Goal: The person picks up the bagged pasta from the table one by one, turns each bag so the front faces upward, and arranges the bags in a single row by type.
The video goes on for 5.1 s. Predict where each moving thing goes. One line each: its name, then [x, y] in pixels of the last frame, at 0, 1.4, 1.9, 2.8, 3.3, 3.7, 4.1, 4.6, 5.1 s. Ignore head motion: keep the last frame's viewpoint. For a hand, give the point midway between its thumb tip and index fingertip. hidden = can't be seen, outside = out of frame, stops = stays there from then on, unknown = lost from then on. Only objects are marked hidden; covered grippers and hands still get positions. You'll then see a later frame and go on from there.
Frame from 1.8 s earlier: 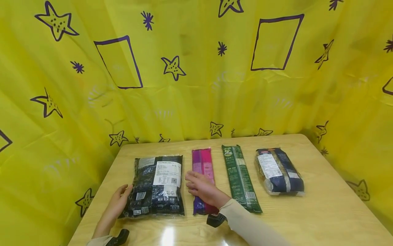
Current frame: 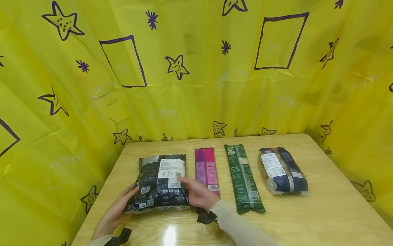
black bag of short pasta: [160, 182] [160, 182] [162, 181] [163, 181] [167, 180] [171, 179] [176, 176] [180, 175] [181, 174]
left hand: [137, 186] [135, 182] [149, 183] [150, 185] [153, 185] [157, 184] [162, 183] [167, 183] [171, 184]
right hand: [178, 178] [180, 176] [180, 177] [181, 176] [185, 174] [188, 171] [191, 168] [198, 168] [195, 163]

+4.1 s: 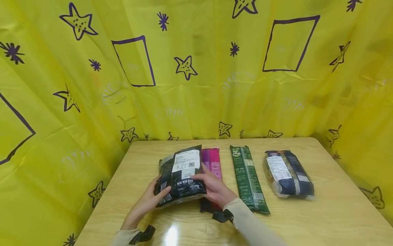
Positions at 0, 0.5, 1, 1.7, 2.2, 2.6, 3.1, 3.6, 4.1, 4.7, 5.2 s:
black bag of short pasta: [181, 175] [185, 174] [186, 172] [175, 173] [168, 173] [164, 173] [161, 173] [162, 174] [162, 174] [160, 174] [159, 176]
left hand: [167, 181] [172, 181] [176, 182] [170, 187] [157, 186] [151, 164] [152, 165] unknown
right hand: [196, 167] [203, 167] [201, 162] [179, 162] [165, 167] [161, 170] [167, 171] [183, 169] [185, 175] [179, 179] [177, 180]

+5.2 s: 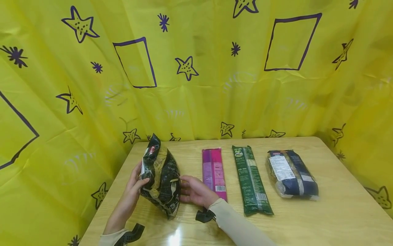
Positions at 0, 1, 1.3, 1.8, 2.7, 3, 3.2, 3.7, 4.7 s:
black bag of short pasta: [161, 176] [156, 179] [153, 180] [151, 182] [151, 184] [153, 186] [154, 187] [153, 189] [154, 191]
left hand: [148, 168] [137, 173] [133, 176] [131, 180] [128, 186] [129, 188] [131, 189] [129, 193] [135, 202]

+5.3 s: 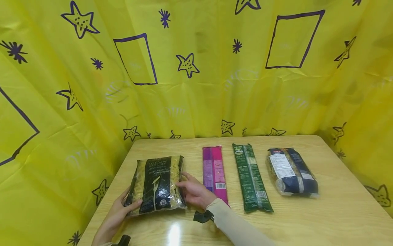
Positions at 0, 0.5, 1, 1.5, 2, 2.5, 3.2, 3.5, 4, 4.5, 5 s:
black bag of short pasta: [157, 184] [161, 179] [164, 172] stops
left hand: [138, 193] [143, 186] [147, 179] [147, 179] [146, 176] [159, 155] [198, 153] [204, 159] [205, 162] [207, 165] [209, 166]
right hand: [182, 178] [185, 174] [187, 169] [188, 169] [193, 166] [210, 152] [231, 149] [232, 152] unknown

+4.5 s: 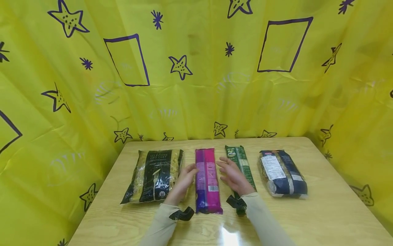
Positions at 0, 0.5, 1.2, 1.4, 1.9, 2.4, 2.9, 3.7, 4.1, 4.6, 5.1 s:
pink and purple spaghetti pack: [207, 180] [207, 180] [207, 180] [207, 180] [207, 181] [209, 181] [209, 181] [213, 180] [215, 180] [215, 179] [211, 178]
left hand: [199, 167] [202, 168] [204, 171] [206, 171] [207, 171] [208, 171] [209, 171] [209, 172] [212, 173] stops

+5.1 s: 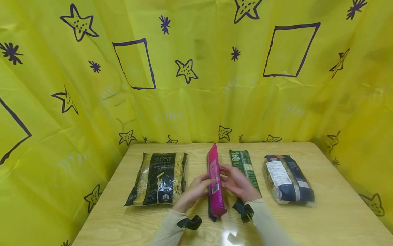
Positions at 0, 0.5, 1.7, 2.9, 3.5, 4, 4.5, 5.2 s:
right hand: [220, 165] [215, 168] [216, 168] [219, 171] [220, 170] [220, 171] [214, 175] [214, 176]

